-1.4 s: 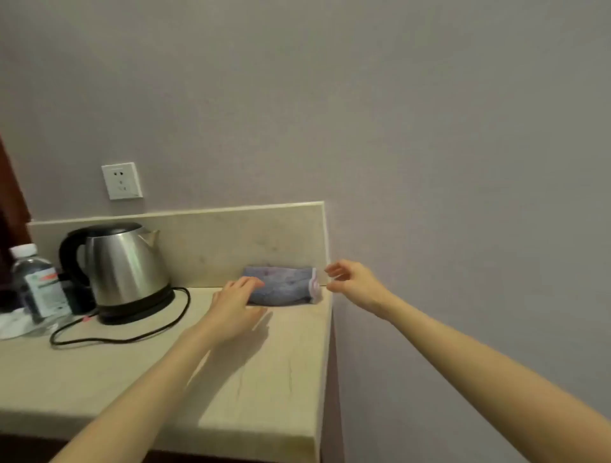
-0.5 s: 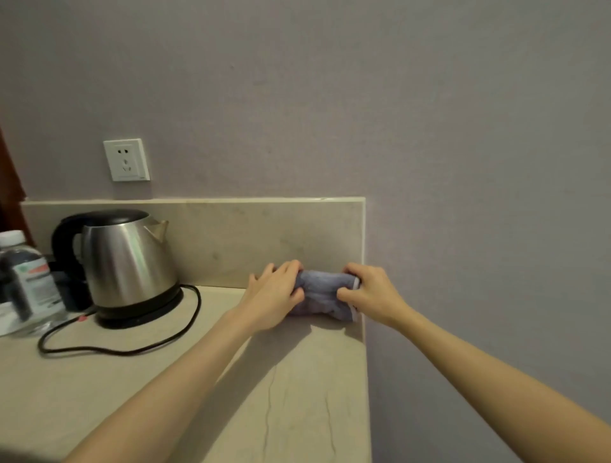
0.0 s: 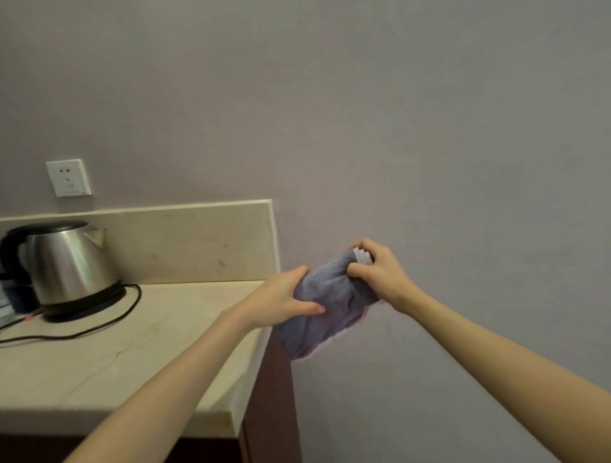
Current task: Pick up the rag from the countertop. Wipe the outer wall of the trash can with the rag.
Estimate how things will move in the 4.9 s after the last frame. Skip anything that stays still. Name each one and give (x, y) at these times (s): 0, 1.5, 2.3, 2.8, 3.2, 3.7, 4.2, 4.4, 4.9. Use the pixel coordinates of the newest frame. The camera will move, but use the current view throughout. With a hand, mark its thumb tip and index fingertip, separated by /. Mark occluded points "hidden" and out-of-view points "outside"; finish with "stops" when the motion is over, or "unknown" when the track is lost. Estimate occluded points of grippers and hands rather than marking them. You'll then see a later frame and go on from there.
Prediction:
purple-gray rag with pink trim: (327, 304) (426, 445) outside outside outside outside outside outside outside
left hand: (326, 310)/(308, 291) (391, 403)/(402, 414) outside outside outside outside outside outside outside
right hand: (350, 271)/(349, 264) (428, 439)/(418, 409) outside outside outside outside outside outside outside

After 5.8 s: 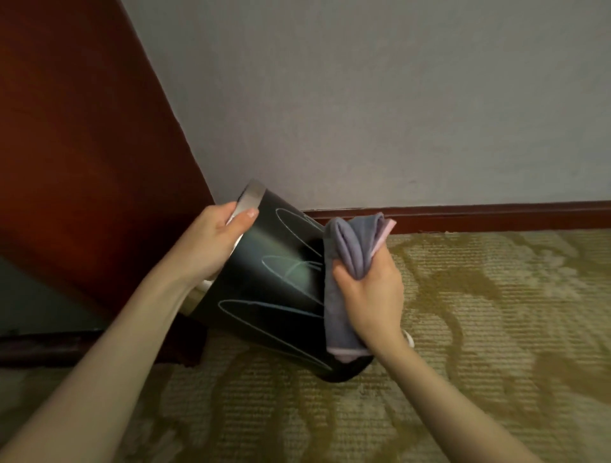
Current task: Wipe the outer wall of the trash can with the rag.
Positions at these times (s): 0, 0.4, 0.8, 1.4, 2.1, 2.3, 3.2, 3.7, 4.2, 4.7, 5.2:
purple-gray rag with pink trim: (351, 282) (379, 256) (366, 260) (339, 263) (368, 245) (347, 245) (343, 229) (362, 237) (344, 268) (348, 217) (397, 269)
black trash can with silver rim: (284, 284) (299, 289) (302, 287) (298, 284) (312, 291) (299, 286) (308, 289) (312, 291) (317, 281) (314, 287) (319, 290)
left hand: (255, 203)/(252, 225) (265, 218)/(261, 237) (270, 203)/(256, 229) (269, 199)/(252, 225) (286, 214)/(264, 242) (272, 202)/(256, 230) (275, 211)/(273, 233) (297, 217)/(296, 241) (318, 197)/(314, 221) (318, 209)/(328, 213) (307, 216)/(316, 237)
right hand: (334, 262)/(357, 236) (359, 231)/(377, 231) (353, 234)/(372, 233) (324, 238)/(348, 217) (345, 218)/(363, 222) (333, 220)/(351, 219) (329, 199)/(342, 201) (346, 209)/(363, 213) (325, 253)/(363, 226) (336, 184)/(346, 186) (381, 244)/(399, 240)

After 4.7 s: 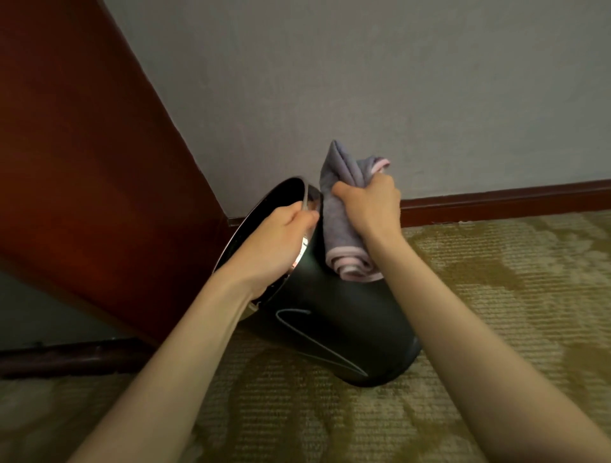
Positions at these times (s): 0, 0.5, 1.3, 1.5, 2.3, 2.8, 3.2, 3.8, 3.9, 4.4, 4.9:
purple-gray rag with pink trim: (350, 214) (408, 263) (336, 258) (365, 261) (392, 238) (395, 249) (386, 245) (379, 284) (370, 293) (380, 254) (371, 247)
black trash can with silver rim: (323, 286) (327, 289) (300, 272) (287, 270) (295, 262) (308, 295) (303, 293) (300, 282) (297, 283) (308, 295) (305, 301)
left hand: (316, 208)/(329, 211) (305, 216)/(318, 236) (259, 182)/(260, 197) (242, 183)/(245, 203) (239, 256)/(244, 271) (251, 226)/(246, 259) (234, 222)/(238, 253) (241, 196)/(243, 224) (241, 197)/(243, 225) (253, 231)/(252, 266) (250, 238)/(250, 276)
right hand: (335, 180)/(347, 182) (389, 239)/(409, 233) (313, 247)/(342, 222) (347, 245)/(369, 229) (379, 217)/(395, 217) (378, 229)/(393, 228) (370, 227)/(386, 224) (367, 274)/(404, 251) (355, 288)/(398, 259) (365, 228)/(382, 229) (356, 220)/(379, 218)

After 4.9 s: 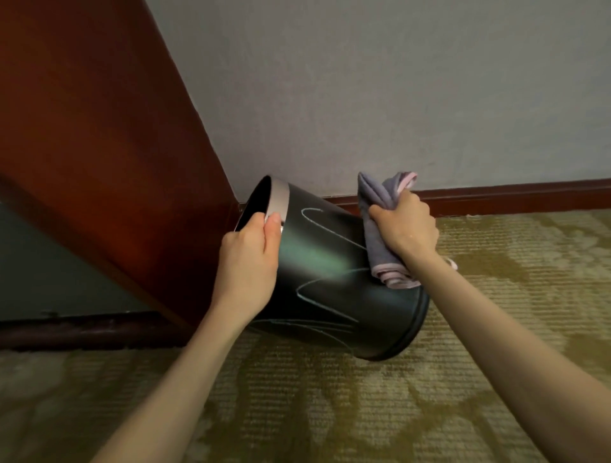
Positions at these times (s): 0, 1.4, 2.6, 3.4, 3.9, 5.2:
purple-gray rag with pink trim: (385, 231) (354, 203) (361, 224) (363, 189) (384, 209) (376, 224)
black trash can with silver rim: (327, 273) (324, 265) (336, 258) (337, 258) (338, 258) (315, 258)
left hand: (275, 211)/(274, 247) (290, 195)/(289, 227) (321, 181)/(318, 213) (331, 190)/(327, 221) (306, 184)/(300, 218) (261, 177)/(266, 209)
right hand: (372, 204)/(394, 203) (336, 174)/(353, 175) (349, 204)/(373, 187) (347, 158)/(363, 160) (364, 185)/(380, 183) (360, 203)/(382, 194)

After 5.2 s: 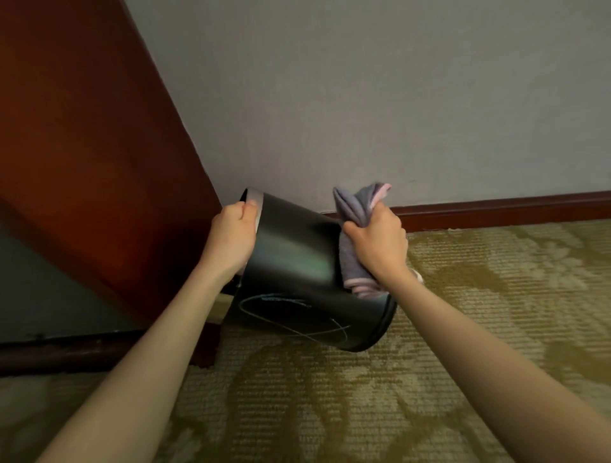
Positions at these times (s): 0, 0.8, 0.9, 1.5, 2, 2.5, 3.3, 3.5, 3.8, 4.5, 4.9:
purple-gray rag with pink trim: (360, 240) (372, 243) (376, 244) (376, 243) (395, 257) (389, 270) (369, 269) (365, 281) (363, 286) (380, 248) (368, 261)
black trash can with silver rim: (302, 273) (322, 269) (323, 268) (311, 269) (303, 263) (302, 301) (298, 300) (292, 292) (292, 288) (312, 293) (304, 289)
left hand: (250, 197)/(254, 227) (305, 185)/(304, 218) (309, 186)/(303, 219) (243, 282)/(251, 294) (253, 259)/(256, 278) (244, 217)/(238, 248) (242, 231)/(242, 229) (246, 218)/(241, 220) (252, 213)/(239, 221) (247, 214)/(247, 237) (248, 204)/(246, 226)
right hand: (344, 220)/(365, 211) (362, 220)/(383, 214) (365, 221)/(385, 213) (364, 219)/(383, 215) (385, 234)/(396, 235) (375, 247)/(389, 247) (354, 246)/(374, 238) (348, 267)/(376, 246) (344, 272)/(370, 242) (365, 229)/(382, 226) (355, 243)/(378, 235)

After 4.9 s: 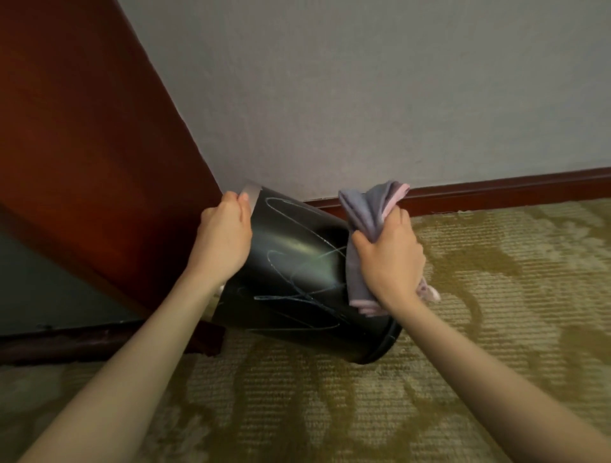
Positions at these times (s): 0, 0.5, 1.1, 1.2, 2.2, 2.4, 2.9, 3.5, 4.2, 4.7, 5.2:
purple-gray rag with pink trim: (370, 246) (365, 263) (386, 234) (384, 233) (362, 252) (366, 235) (368, 221) (333, 261) (361, 220) (347, 226) (327, 255)
black trash can with silver rim: (304, 277) (306, 274) (325, 279) (323, 279) (314, 275) (316, 276) (319, 281) (316, 274) (316, 284) (314, 282) (315, 277)
left hand: (242, 189)/(242, 213) (247, 189)/(251, 215) (261, 203)/(264, 234) (260, 205)/(261, 236) (257, 191)/(259, 215) (261, 195)/(262, 221) (261, 205)/(262, 231) (260, 183)/(258, 206) (276, 208)/(276, 239) (263, 204)/(265, 225) (260, 192)/(262, 217)
right hand: (356, 228)/(381, 218) (343, 248)/(371, 221) (368, 212)/(386, 209) (367, 213)/(387, 210) (347, 225)/(364, 215) (346, 206)/(365, 206) (345, 199)/(367, 196) (312, 251)/(341, 227) (339, 192)/(357, 191) (331, 198)/(351, 196) (303, 238)/(332, 212)

